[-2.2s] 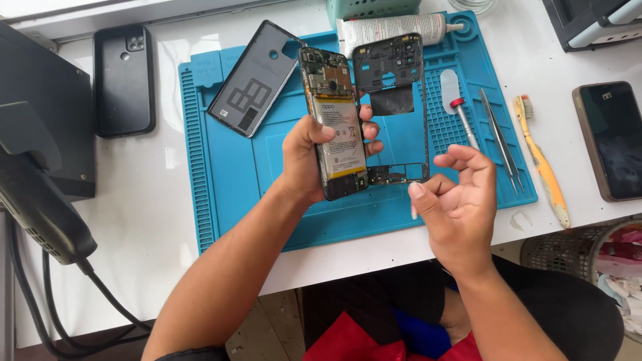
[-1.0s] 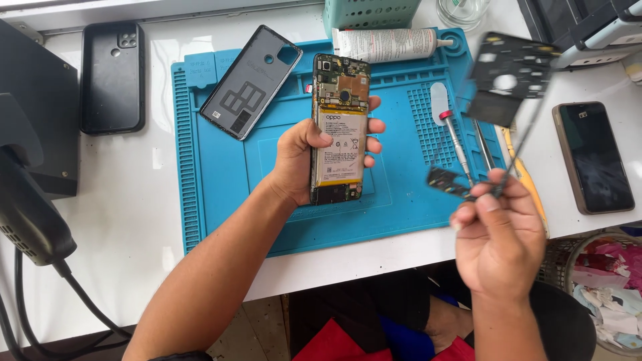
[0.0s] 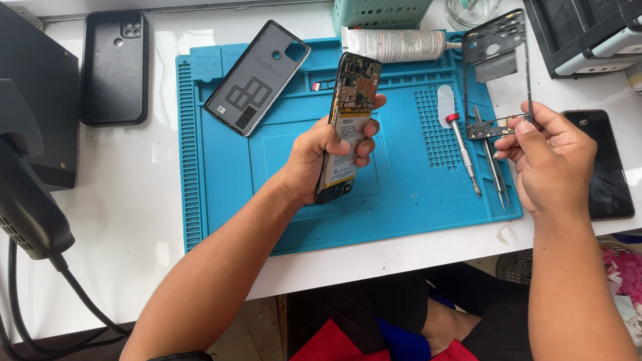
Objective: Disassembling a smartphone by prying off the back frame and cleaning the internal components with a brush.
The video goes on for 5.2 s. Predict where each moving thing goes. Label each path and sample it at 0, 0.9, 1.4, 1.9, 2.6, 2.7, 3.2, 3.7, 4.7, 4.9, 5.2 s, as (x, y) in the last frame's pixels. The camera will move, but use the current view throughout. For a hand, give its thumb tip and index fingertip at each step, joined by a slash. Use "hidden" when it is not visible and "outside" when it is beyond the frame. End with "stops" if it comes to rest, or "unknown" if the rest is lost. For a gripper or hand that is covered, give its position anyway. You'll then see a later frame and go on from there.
opened smartphone with exposed battery: (348, 127) (348, 130) (349, 130) (356, 132) (372, 147) stops
black phone inner frame: (498, 76) (486, 85) (467, 87) stops
metal tweezers: (492, 160) (492, 160) (504, 168) (504, 176) hidden hidden hidden hidden hidden hidden hidden
left hand: (341, 148)/(382, 99) (343, 148)/(383, 102) (344, 147)/(383, 101) (348, 146)/(390, 109) (353, 166)/(411, 140) (354, 166)/(410, 142) (355, 163)/(407, 142) (355, 168)/(408, 144) (360, 171)/(410, 149) (361, 164)/(410, 148) (357, 154)/(406, 141)
right hand: (519, 123)/(521, 104) (486, 146)/(516, 104) (499, 156)/(508, 128) (496, 166)/(502, 140) (456, 169)/(450, 159) (448, 166)/(446, 155) (427, 145)/(418, 128) (421, 150)/(417, 130) (421, 146)/(425, 131) (420, 147)/(426, 133) (417, 153)/(423, 135)

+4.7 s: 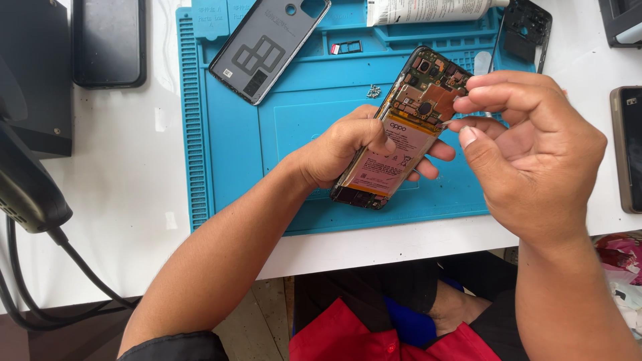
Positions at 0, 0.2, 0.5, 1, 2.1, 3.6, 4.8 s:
opened smartphone with exposed battery: (403, 127) (403, 127) (401, 122) (392, 116) (383, 115) (370, 106) (366, 103)
yellow toothbrush: (575, 106) (575, 106) (575, 106) (575, 106) (575, 106) (606, 152) (453, 195)
left hand: (388, 149)/(447, 125) (390, 141)/(447, 124) (386, 128)/(442, 115) (379, 110)/(437, 97) (371, 79)/(421, 93) (360, 66)/(410, 91) (363, 78)/(411, 90)
right hand: (466, 122)/(474, 103) (464, 123)/(474, 106) (460, 130)/(470, 108) (434, 164)/(437, 156) (416, 185)/(423, 167) (612, 194)/(611, 174) (479, 230)/(472, 209)

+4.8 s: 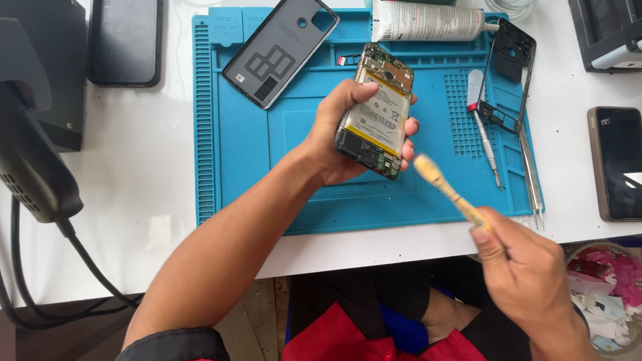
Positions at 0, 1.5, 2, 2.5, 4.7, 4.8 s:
opened smartphone with exposed battery: (376, 111) (383, 100) (384, 102) (382, 102) (376, 102) (373, 98)
yellow toothbrush: (456, 199) outside outside outside outside (636, 24)
left hand: (376, 88)/(417, 102) (383, 79)/(418, 97) (384, 81)/(421, 96) (381, 80)/(418, 96) (376, 74)/(408, 93) (369, 68)/(408, 89)
right hand: (478, 233)/(471, 214) outside/(638, 19) outside/(639, 13) outside outside/(622, 53) (624, 93)/(603, 95)

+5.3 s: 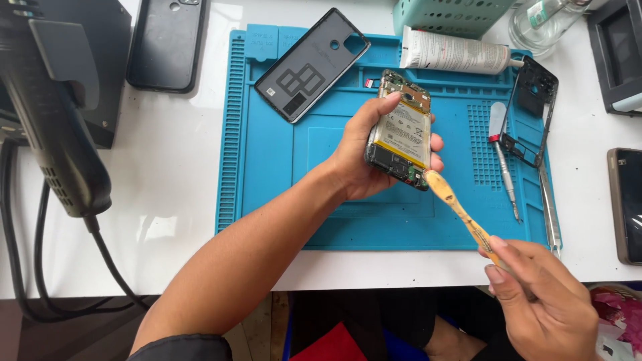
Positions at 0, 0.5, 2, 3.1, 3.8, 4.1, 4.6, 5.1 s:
opened smartphone with exposed battery: (400, 128) (401, 130) (405, 139) (400, 121) (403, 116) (406, 117) (401, 114) (416, 139)
yellow toothbrush: (466, 219) (445, 216) (415, 206) (442, 221) (458, 220) (454, 221) (431, 225) (402, 227)
left hand: (397, 96)/(432, 124) (398, 95)/(432, 126) (402, 107)/(435, 137) (390, 103)/(430, 107) (397, 114)/(436, 101) (400, 115)/(437, 107) (394, 110)/(434, 96) (412, 118)/(446, 132)
right hand: (490, 268)/(495, 237) (478, 261)/(478, 236) (457, 254)/(450, 227) (463, 280)/(466, 250) (474, 277)/(481, 245) (469, 277)/(476, 246) (448, 287)/(456, 253) (429, 283)/(430, 256)

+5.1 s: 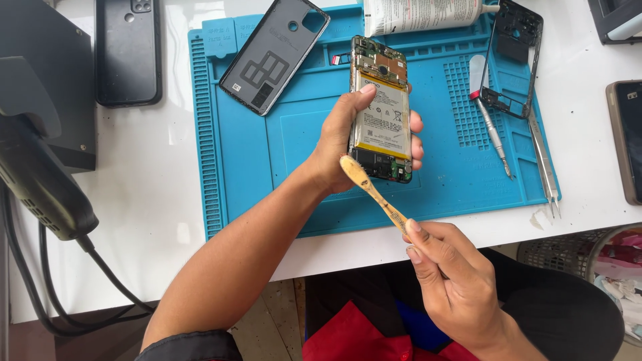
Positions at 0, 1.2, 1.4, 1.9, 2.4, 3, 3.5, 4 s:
opened smartphone with exposed battery: (381, 109) (383, 91) (389, 88) (415, 106) (420, 118) (421, 120) (425, 125) (425, 129)
yellow toothbrush: (381, 201) (408, 207) (404, 211) (431, 177) (470, 155) (466, 169) (492, 150) (505, 144)
left hand: (371, 89)/(413, 97) (353, 76)/(410, 95) (364, 77)/(407, 101) (402, 108)/(432, 91) (408, 111)/(438, 98) (405, 111)/(429, 93) (410, 115)/(432, 95) (413, 118)/(432, 97)
right hand: (416, 252)/(411, 226) (433, 260)/(434, 229) (434, 259)/(433, 229) (456, 221)/(459, 196) (489, 199)/(493, 177) (486, 220)/(493, 195) (501, 211)/(512, 185) (516, 204)/(528, 176)

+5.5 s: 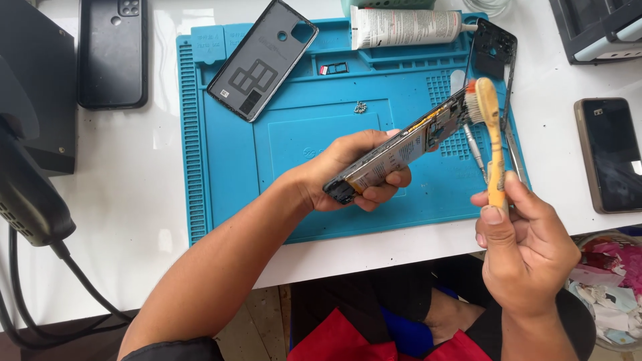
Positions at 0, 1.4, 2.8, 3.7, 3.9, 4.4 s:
opened smartphone with exposed battery: (403, 146) (387, 125) (369, 119) (375, 116) (379, 121) (400, 147)
yellow toothbrush: (495, 148) (494, 164) (435, 225) (465, 209) (434, 232) (459, 224)
left hand: (394, 134)/(424, 153) (370, 139)/(436, 127) (363, 120)/(406, 104) (369, 141)/(414, 105) (372, 146)/(416, 116) (397, 160)/(419, 153)
right hand: (489, 212)/(508, 179) (483, 219)/(505, 189) (448, 262)/(458, 237) (469, 256)/(477, 225) (446, 278)/(448, 244) (465, 267)/(473, 236)

